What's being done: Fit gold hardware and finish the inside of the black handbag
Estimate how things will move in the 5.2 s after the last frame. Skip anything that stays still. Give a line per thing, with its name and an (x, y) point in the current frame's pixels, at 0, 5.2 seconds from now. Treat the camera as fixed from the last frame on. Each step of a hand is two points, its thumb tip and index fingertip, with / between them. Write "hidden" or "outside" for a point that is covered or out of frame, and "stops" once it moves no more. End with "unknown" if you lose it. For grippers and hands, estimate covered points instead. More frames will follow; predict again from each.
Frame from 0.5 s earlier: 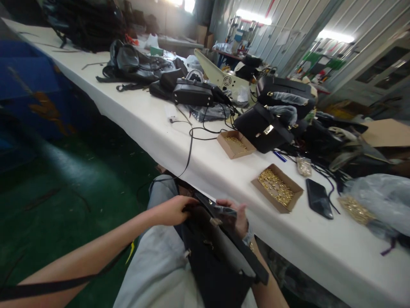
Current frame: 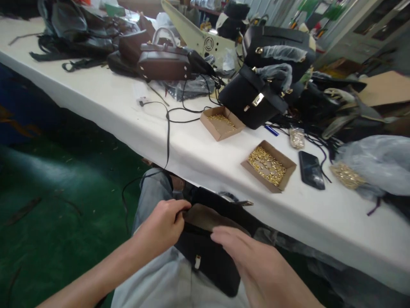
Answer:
small black handbag with open flap: (164, 62) (162, 91)
right hand: (236, 262)/(212, 249) (151, 82)/(154, 76)

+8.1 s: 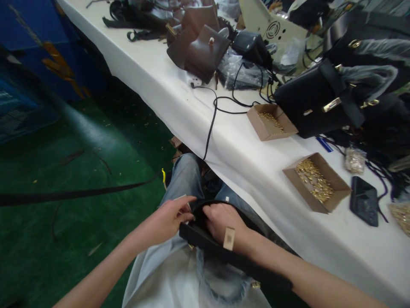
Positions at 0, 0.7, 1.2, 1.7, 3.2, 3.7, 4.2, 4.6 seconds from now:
black handbag with gold clasp and beige lining: (215, 240) (246, 256) (240, 264) (233, 258) (250, 249) (255, 258) (247, 247) (241, 256)
left hand: (191, 215)/(197, 204) (198, 230)/(205, 214) (212, 304)/(220, 287) (210, 251)/(203, 256) (214, 222)/(213, 226) (219, 234)/(222, 245) (223, 218)/(225, 208) (222, 213)/(226, 208)
right hand: (209, 219)/(206, 218) (221, 236)/(210, 240) (221, 228)/(213, 232) (215, 232)/(213, 228) (222, 222)/(225, 223) (220, 226)/(225, 223) (225, 216)/(228, 220) (233, 218)/(233, 219)

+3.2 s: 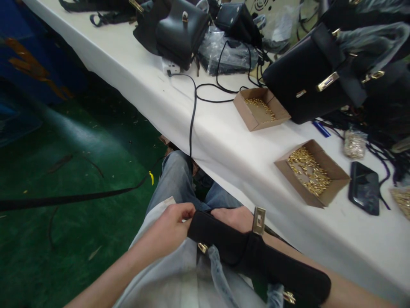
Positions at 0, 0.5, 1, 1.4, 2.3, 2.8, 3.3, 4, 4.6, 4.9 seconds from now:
black handbag with gold clasp and beige lining: (240, 252) (245, 263) (237, 249) (230, 260) (237, 248) (235, 245) (230, 250) (232, 260) stops
small gold stud: hidden hidden hidden hidden hidden (301, 171) (319, 168) (227, 209) stops
left hand: (199, 226)/(198, 230) (203, 241)/(207, 252) (210, 220)/(212, 209) (210, 213)/(216, 208) (222, 210)/(222, 212) (222, 206)/(222, 216) (221, 206)/(221, 215) (222, 209)/(223, 216) stops
right hand: (211, 223)/(216, 223) (208, 228)/(215, 223) (213, 217)/(217, 221) (222, 218)/(223, 219) (237, 213)/(237, 211) (306, 174)/(298, 172) (320, 169)/(316, 168) (231, 210)/(231, 216) stops

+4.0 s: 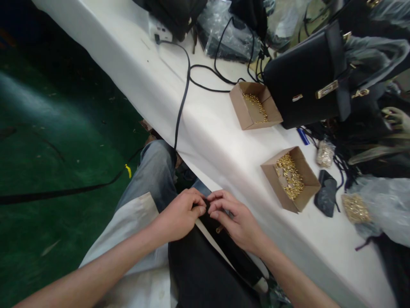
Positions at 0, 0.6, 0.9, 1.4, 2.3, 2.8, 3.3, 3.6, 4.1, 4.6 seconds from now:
black handbag with gold clasp and beige lining: (208, 265) (210, 262) (209, 262) (209, 265) (206, 266) (201, 269) (204, 269) (204, 270) (205, 269) (203, 272)
left hand: (204, 209)/(204, 218) (206, 211)/(204, 219) (206, 211)/(204, 219) (203, 212)/(203, 220) (203, 215)/(210, 224) (193, 219)/(213, 208) (197, 213)/(198, 210) (198, 210)/(198, 218) (202, 207)/(201, 212) (211, 210)/(206, 220)
right hand: (213, 211)/(212, 218) (209, 211)/(210, 217) (210, 211)/(210, 217) (211, 214)/(205, 212) (211, 216)/(211, 224) (207, 229)/(210, 245) (206, 222)/(210, 226) (209, 226)/(209, 231) (217, 224)/(210, 230) (218, 228)/(210, 232)

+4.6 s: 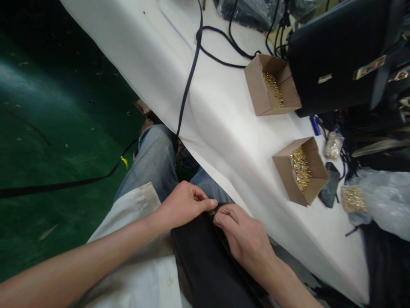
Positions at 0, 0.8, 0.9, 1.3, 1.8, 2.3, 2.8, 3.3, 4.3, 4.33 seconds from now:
black handbag with gold clasp and beige lining: (210, 264) (205, 267) (205, 268) (211, 270) (218, 258) (215, 256) (215, 258) (215, 261) stops
left hand: (217, 202)/(211, 211) (215, 206)/(208, 217) (215, 206)/(207, 217) (212, 216)/(211, 223) (207, 214)/(206, 224) (204, 225)/(196, 236) (206, 226)/(194, 237) (207, 228)/(197, 240) (211, 246)/(223, 266) (210, 246)/(223, 265)
right hand: (225, 219)/(216, 224) (220, 233)/(210, 235) (220, 235)/(209, 235) (220, 227)/(210, 224) (224, 224)/(214, 226) (217, 237)/(211, 238) (220, 240)/(213, 241) (221, 241)/(213, 242) (222, 249)/(217, 247) (222, 249)/(217, 248)

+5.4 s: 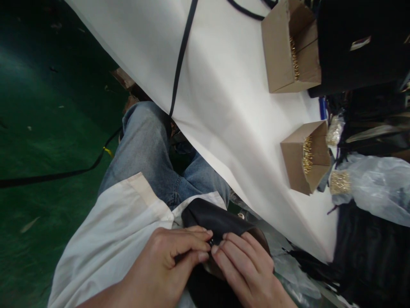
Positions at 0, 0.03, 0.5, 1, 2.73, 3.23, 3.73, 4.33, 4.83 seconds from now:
black handbag with gold clasp and beige lining: (217, 252) (216, 252) (221, 258) (221, 259) (226, 254) (229, 248) (226, 245) stops
small gold stud: (211, 243) (211, 243) (207, 234) (211, 229) (221, 246) (220, 239) (219, 247) (215, 252) (215, 249)
left hand: (204, 251)/(215, 261) (204, 252)/(213, 263) (208, 226)/(207, 235) (211, 219)/(207, 227) (211, 238)/(213, 244) (215, 230)/(213, 230) (217, 244)/(212, 238) (211, 256)/(209, 245) (210, 255)/(207, 245)
right hand: (228, 268)/(213, 253) (229, 267)/(213, 251) (222, 247)/(209, 238) (227, 243)/(214, 239) (228, 269)/(221, 269) (223, 260)/(223, 265) (222, 265)/(221, 277) (230, 262)/(224, 275) (224, 269)/(222, 281)

